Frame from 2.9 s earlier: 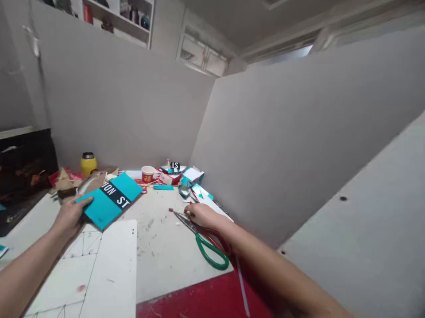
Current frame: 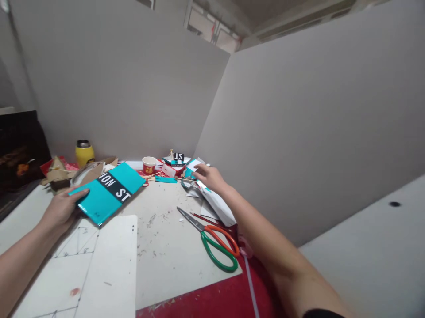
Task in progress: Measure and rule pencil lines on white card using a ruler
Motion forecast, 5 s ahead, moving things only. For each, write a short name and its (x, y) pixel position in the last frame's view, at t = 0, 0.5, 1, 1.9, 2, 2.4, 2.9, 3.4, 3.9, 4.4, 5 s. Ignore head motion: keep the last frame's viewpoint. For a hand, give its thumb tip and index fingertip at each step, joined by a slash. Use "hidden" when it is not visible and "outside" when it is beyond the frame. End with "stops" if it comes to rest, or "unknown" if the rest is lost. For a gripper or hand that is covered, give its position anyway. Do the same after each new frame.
teal and white card with lettering: (109, 193) (120, 187) (118, 181) (114, 168) (107, 177) (62, 155) outside outside outside outside outside
leaf-shaped brown cardboard piece: hidden hidden hidden hidden hidden hidden (86, 187) (86, 187) (86, 187) (87, 178) (112, 178)
clear plastic ruler: hidden hidden hidden hidden hidden hidden (102, 213) (109, 206) (113, 204) hidden hidden
left hand: (90, 185)/(91, 185) (91, 185)/(97, 183) (86, 179)/(94, 175) (91, 177)/(87, 161) (96, 179)/(100, 173) (63, 163)/(68, 159) (16, 147)/(19, 144) outside outside outside outside

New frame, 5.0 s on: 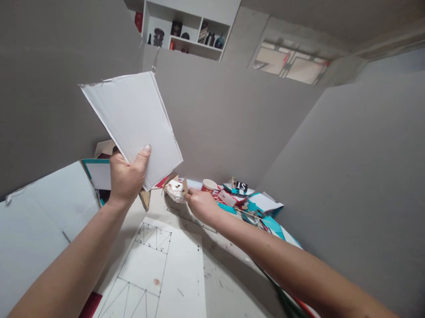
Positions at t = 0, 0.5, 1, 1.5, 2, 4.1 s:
white paper boat with red marks: (175, 190) (161, 205) stops
leaf-shaped brown cardboard piece: (185, 189) (180, 206) (197, 212) (199, 218) stops
right hand: (185, 203)/(184, 201) (194, 211)/(180, 203) (202, 217)/(193, 211) (180, 194)/(181, 189) (185, 182)/(187, 178) (174, 191)/(174, 186)

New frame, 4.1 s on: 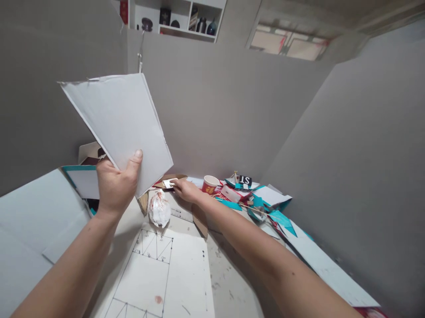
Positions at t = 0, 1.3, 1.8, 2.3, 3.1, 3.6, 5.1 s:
teal and white card with lettering: (122, 129) (116, 124) (116, 124) (115, 123) (188, 185) (209, 229) (176, 182)
white paper boat with red marks: (159, 209) (169, 196) hidden hidden hidden (169, 198) (169, 198)
left hand: (142, 151)/(139, 148) (139, 148)/(136, 145) (139, 148)/(136, 147) (139, 148)/(135, 146) (193, 186)/(190, 181) (219, 226)/(216, 218) (180, 189)/(180, 186)

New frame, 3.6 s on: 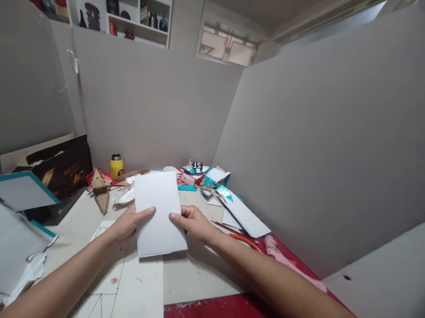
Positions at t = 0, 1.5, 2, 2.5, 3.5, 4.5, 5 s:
teal and white card with lettering: (159, 214) (127, 180) (81, 154) (14, 142) (3, 133) (177, 236) (179, 253)
leaf-shaped brown cardboard piece: (157, 209) (157, 209) (157, 209) (150, 192) hidden hidden hidden
left hand: (157, 208)/(161, 203) (129, 185)/(131, 183) (99, 165)/(93, 152) (66, 157)/(60, 143) (54, 152)/(50, 141) (154, 209)/(156, 211) (135, 204)/(133, 198)
right hand: (171, 216)/(169, 223) (246, 258)/(238, 248) (184, 221)/(178, 214) (152, 203)/(150, 197) (128, 180)/(129, 175) (187, 238)/(189, 247) (159, 187)/(160, 187)

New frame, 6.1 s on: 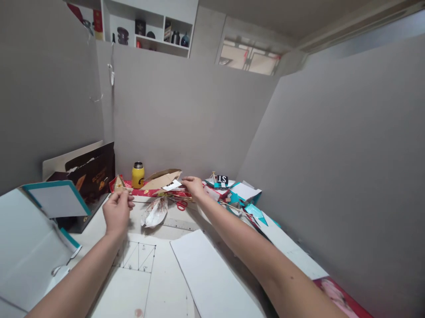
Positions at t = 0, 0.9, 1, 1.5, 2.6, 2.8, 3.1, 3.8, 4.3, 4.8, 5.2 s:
brown cardboard boat hull cutout: (161, 180) (168, 235) (168, 234) (165, 235) (164, 232) (164, 229) (161, 222) (158, 215) (163, 234) (171, 220) (172, 221)
small folded white card with cutouts: (173, 185) (184, 229) (184, 224) (177, 215) (197, 199) (206, 210) (204, 211) (197, 218) stops
left hand: (134, 190)/(132, 190) (166, 210)/(166, 207) (166, 209)/(165, 206) (163, 206)/(161, 204) (162, 206)/(162, 207) (158, 204)/(160, 205) (156, 202)/(158, 202) (151, 198)/(153, 199) (150, 197)/(150, 195) (165, 205)/(165, 200) (168, 208)/(165, 201)
right hand: (178, 179)/(178, 178) (182, 216)/(182, 211) (182, 210)/(186, 208) (182, 208)/(185, 206) (208, 193)/(207, 192) (212, 198)/(211, 198) unknown

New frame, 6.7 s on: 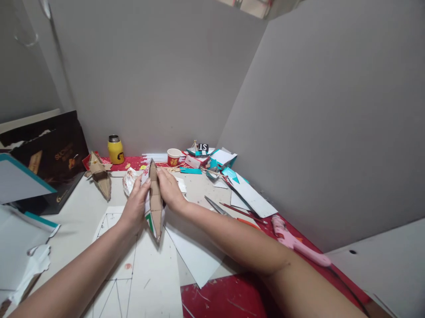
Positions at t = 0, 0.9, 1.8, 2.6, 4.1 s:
brown cardboard boat hull cutout: (154, 202) (154, 203) (157, 208) (139, 194) (153, 194)
left hand: (150, 178)/(148, 171) (148, 175)/(159, 177) (151, 179)/(172, 190) (136, 168)/(152, 174) (150, 181)/(153, 177)
right hand: (158, 169)/(148, 170) (159, 169)/(152, 178) (157, 176)/(160, 171) (167, 167)/(163, 160) (148, 221)/(153, 184)

